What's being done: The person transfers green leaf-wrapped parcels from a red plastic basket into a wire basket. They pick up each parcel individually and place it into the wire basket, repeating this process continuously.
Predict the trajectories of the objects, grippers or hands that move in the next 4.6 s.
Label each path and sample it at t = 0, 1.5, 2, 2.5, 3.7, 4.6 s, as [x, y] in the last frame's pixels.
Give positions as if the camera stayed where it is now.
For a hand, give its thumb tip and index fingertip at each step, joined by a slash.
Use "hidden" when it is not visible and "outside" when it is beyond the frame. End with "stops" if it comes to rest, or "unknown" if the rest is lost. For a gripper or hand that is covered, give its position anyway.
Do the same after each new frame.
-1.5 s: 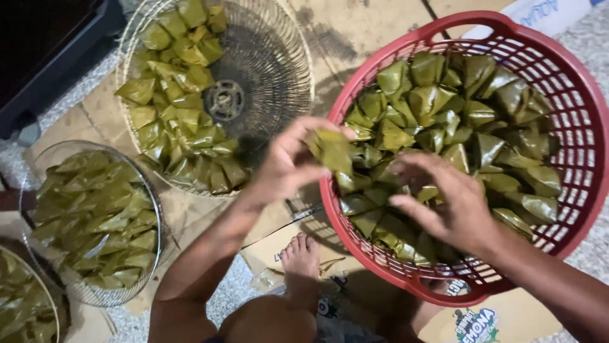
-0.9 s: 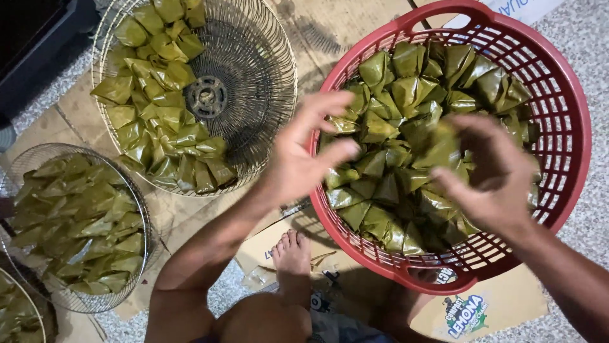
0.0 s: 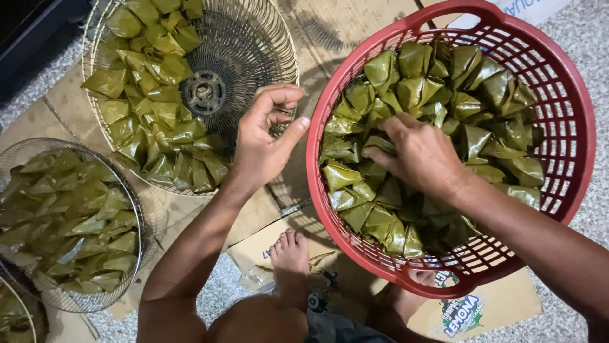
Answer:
green leaf-wrapped parcel: [187, 37] [188, 40] [268, 82] [414, 205] [471, 57] [445, 54]
left hand: [307, 119]/[299, 95] [185, 50]/[176, 25] [270, 102]/[255, 80] [385, 205]/[386, 174] [380, 204]/[378, 167] [180, 51]/[169, 35]
right hand: [374, 153]/[387, 132] [393, 149]/[406, 116] [415, 155]/[414, 124] [415, 204]/[406, 183] [461, 62]/[485, 45] [441, 74]/[468, 31]

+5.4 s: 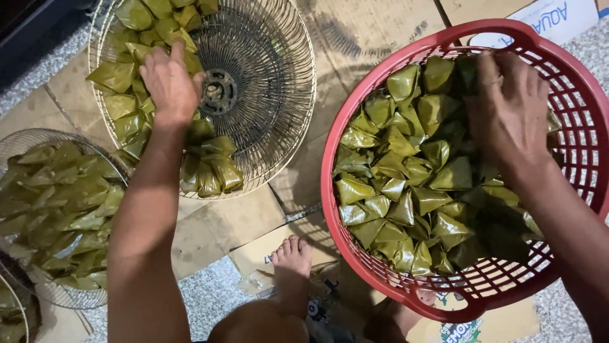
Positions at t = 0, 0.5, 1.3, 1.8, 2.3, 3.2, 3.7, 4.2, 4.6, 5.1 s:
green leaf-wrapped parcel: [467, 72] [483, 73] [479, 79] stops
green leaf-wrapped parcel: [190, 64] [185, 57] [429, 203] [433, 241] [480, 198] [471, 122] [455, 116] [462, 122] stops
green leaf-wrapped parcel: [182, 40] [182, 40] [182, 40] [182, 40] [182, 40] [182, 40] [182, 40] [184, 41] [276, 84] [437, 215]
left hand: [198, 75]/[179, 47] [197, 64]/[180, 51] [425, 239]/[417, 209] [415, 248]/[430, 226] [404, 237]/[407, 213] [301, 134]/[297, 117] [188, 75]/[185, 58] [195, 52]/[167, 28] [273, 101]/[252, 80] [415, 228]/[412, 207]
right hand: [484, 89]/[474, 41] [477, 63]/[493, 61] [421, 230]/[436, 179] [421, 249]/[431, 222] [481, 201]/[484, 194] [465, 135]/[471, 108] [451, 142]/[449, 122] [512, 135]/[522, 112] [525, 151]/[521, 139] [423, 225]/[447, 192]

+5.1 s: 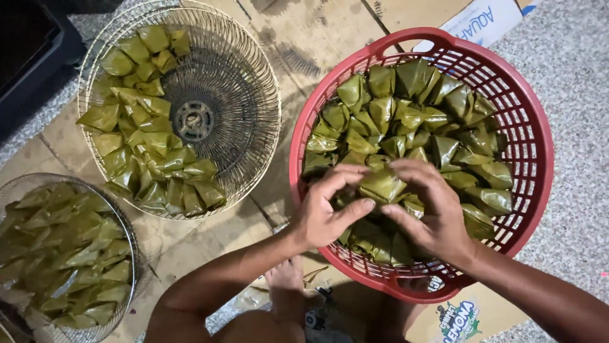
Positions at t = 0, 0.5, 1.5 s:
green leaf-wrapped parcel: [383, 185] [385, 211] [409, 84]
left hand: [374, 205]/[370, 188] [384, 227]/[382, 196] [366, 204]/[364, 190]
right hand: [383, 203]/[396, 169] [384, 228]/[389, 200] [401, 84]/[412, 73]

